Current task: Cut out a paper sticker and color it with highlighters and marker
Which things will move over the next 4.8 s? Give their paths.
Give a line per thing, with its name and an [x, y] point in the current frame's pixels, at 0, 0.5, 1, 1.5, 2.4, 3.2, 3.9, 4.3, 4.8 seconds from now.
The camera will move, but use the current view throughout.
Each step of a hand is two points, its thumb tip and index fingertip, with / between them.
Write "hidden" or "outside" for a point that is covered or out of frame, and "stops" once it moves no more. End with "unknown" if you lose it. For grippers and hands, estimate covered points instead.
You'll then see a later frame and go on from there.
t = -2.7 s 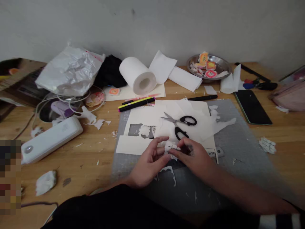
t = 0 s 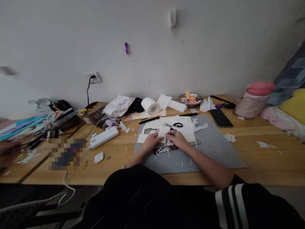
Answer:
white grid-patterned paper cutout: [163, 135] [162, 135] [164, 134] [164, 136] [166, 139] [166, 139] [172, 136] [170, 140] [170, 143]
white grid-patterned paper cutout: [230, 137] [230, 137] [230, 137] [230, 137] [230, 138] [238, 139] [232, 136] stops
left hand: [163, 134]/[164, 134] [164, 135]/[165, 136] [164, 137]/[165, 138] [165, 139]/[165, 140] [167, 140]/[161, 140] [168, 140]/[162, 140] [175, 139]/[168, 140] [174, 139]/[172, 140] [174, 140]/[172, 141]
right hand: [165, 134]/[165, 135] [164, 134]/[164, 136] [164, 134]/[164, 135] [165, 135]/[166, 135] [228, 133]/[231, 136] [239, 134]/[242, 137] [196, 131]/[197, 131] [171, 138]/[173, 140] [171, 140]/[172, 140]

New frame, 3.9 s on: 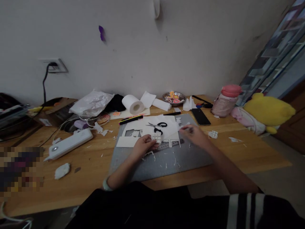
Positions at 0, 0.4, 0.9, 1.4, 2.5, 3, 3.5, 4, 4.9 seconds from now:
white grid-patterned paper cutout: [156, 137] [154, 141] [155, 145] stops
right hand: [180, 131]/[181, 130] [155, 139]/[157, 141] [155, 141]/[156, 141] [156, 143]/[155, 143] [156, 138]/[157, 143] [154, 140]/[156, 144] [154, 138]/[155, 141] [155, 137]/[155, 140] [154, 139]/[156, 144]

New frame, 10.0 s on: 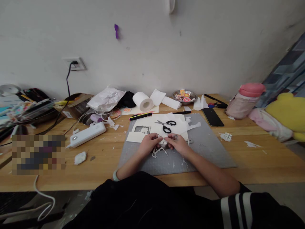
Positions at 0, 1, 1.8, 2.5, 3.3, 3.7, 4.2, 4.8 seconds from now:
white grid-patterned paper cutout: [163, 142] [163, 142] [164, 140] [200, 135] stops
small white padded tissue piece: [81, 158] [81, 158] [81, 158] [81, 158] [84, 153] [86, 151] [82, 143] [126, 141]
left hand: [164, 138]/[160, 141] [163, 135]/[159, 139] [162, 134]/[159, 139] [161, 138]/[159, 134] [95, 149]/[94, 148] [86, 151]/[88, 152] [88, 141]/[85, 149] [149, 132]/[150, 129]
right hand: [163, 137]/[164, 140] [163, 136]/[165, 141] [167, 136]/[167, 137] [216, 131]/[217, 132] [177, 136]/[176, 137] [178, 135]/[178, 137] [178, 133]/[177, 135] [151, 111]/[152, 110]

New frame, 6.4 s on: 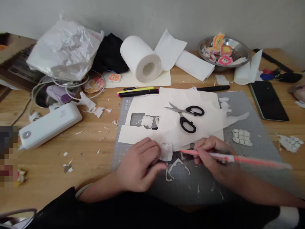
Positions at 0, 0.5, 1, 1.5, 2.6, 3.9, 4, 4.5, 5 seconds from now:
orange highlighter pen: [229, 158] [213, 166] [214, 171] [214, 168] [214, 168] [213, 168] [211, 176] [212, 176] [216, 170]
thin scalloped white paper offcut: [178, 162] [178, 162] [178, 162] [178, 162] [178, 162] [178, 162] [176, 168] [178, 170] [177, 171]
left hand: [168, 163]/[156, 166] [168, 161]/[160, 160] stops
right hand: [196, 150]/[202, 157] [184, 156]/[184, 157] [183, 160]/[182, 165] [184, 158]/[184, 167] [185, 158]/[184, 163] [183, 160]/[182, 165] [183, 165]/[184, 171] [184, 164]/[186, 172] [186, 163]/[188, 169]

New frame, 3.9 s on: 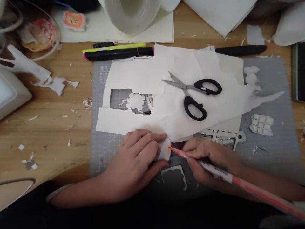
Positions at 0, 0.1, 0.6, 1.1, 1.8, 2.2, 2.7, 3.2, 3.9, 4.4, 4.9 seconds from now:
orange highlighter pen: [232, 179] [226, 190] [229, 191] [236, 183] [236, 181] [237, 183] [238, 182] [237, 186] [231, 191] [231, 184] [235, 182]
thin scalloped white paper offcut: [177, 167] [174, 169] [178, 173] [177, 175] [178, 171] stops
right hand: [186, 160]/[184, 167] [185, 168]/[186, 175] [187, 167]/[189, 176] [189, 165]/[192, 173] [188, 162]/[194, 176] [187, 163]/[190, 173] [188, 164]/[194, 175] [189, 166]/[192, 176] [186, 166]/[190, 177] [186, 165]/[188, 172] [187, 161]/[190, 174]

